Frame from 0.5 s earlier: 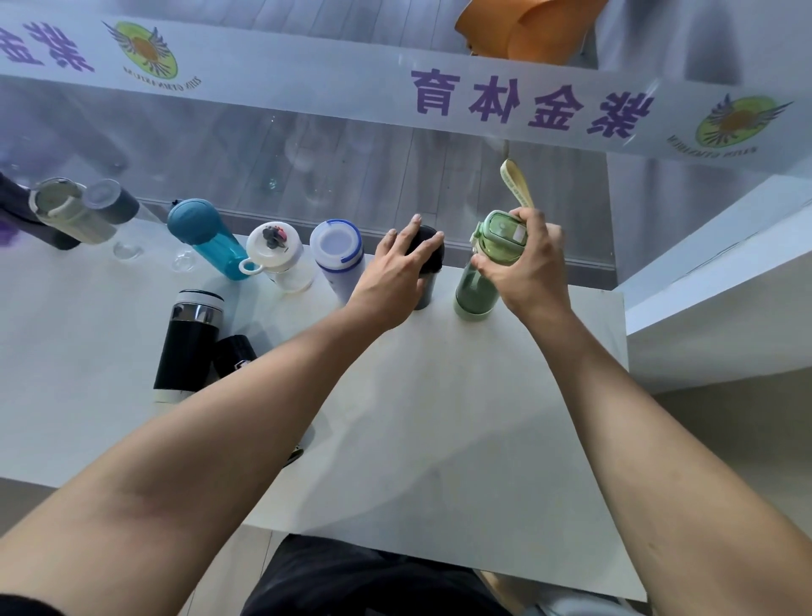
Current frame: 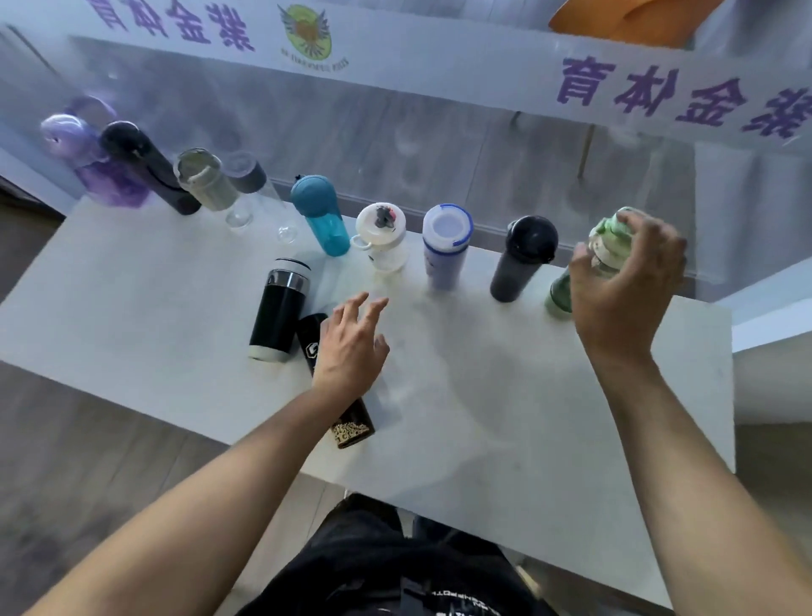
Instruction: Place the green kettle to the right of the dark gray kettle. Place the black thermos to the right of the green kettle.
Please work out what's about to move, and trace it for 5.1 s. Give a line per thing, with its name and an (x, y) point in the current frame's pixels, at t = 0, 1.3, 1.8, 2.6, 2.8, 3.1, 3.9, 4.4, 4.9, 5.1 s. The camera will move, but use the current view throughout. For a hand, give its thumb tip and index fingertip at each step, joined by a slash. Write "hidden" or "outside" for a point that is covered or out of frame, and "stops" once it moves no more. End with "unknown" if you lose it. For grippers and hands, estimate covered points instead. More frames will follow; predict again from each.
black thermos with gold print: (335, 384) (343, 372) (380, 366) (396, 349) (395, 356) (430, 373) (660, 372) (682, 304) (675, 290) (670, 291)
black and white thermos with silver band: (279, 311) (259, 311) (299, 313) (327, 345) stops
left hand: (372, 340)/(372, 301) (268, 350)/(220, 298) (307, 344)/(281, 319) (315, 382)/(294, 314) (301, 369)/(274, 298) (342, 371)/(351, 326) (535, 394)/(544, 366) (546, 387)/(549, 361) (535, 376)/(537, 348) (502, 359)/(502, 331)
right hand: (577, 252)/(611, 225) (336, 380)/(367, 360) (371, 376)/(404, 354) (380, 375)/(417, 344) (380, 384)/(415, 345) (403, 388)/(448, 365) (624, 383)/(668, 370) (658, 321)/(691, 298) (656, 313)/(694, 291) (642, 339)/(670, 329)

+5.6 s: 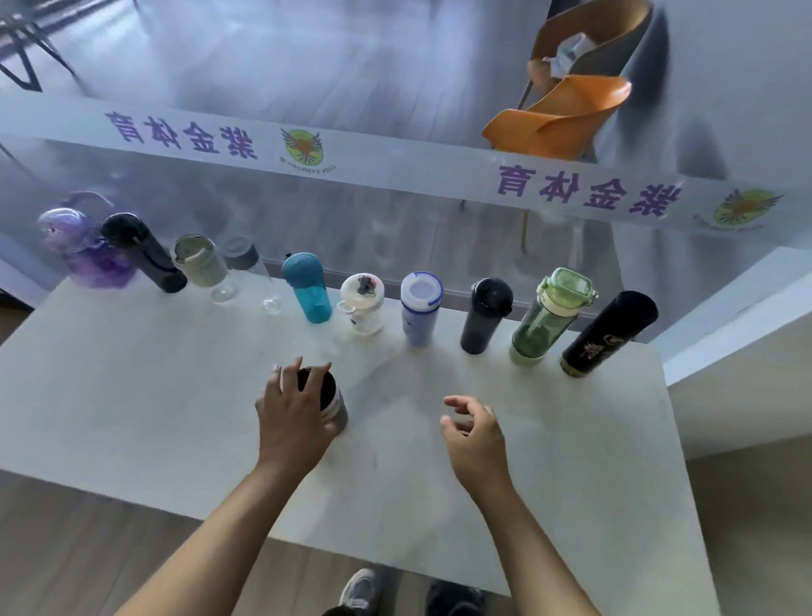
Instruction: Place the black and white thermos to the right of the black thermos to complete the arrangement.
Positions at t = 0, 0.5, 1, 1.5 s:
black and white thermos with silver band: (321, 400) (388, 423) (549, 455) (655, 404)
left hand: (324, 424)/(325, 369) (387, 452)/(402, 395) (575, 478)/(586, 418) (648, 370)/(667, 329)
right hand: (445, 421)/(443, 405) (432, 459)/(439, 427) (538, 483)/(562, 438) (646, 416)/(680, 394)

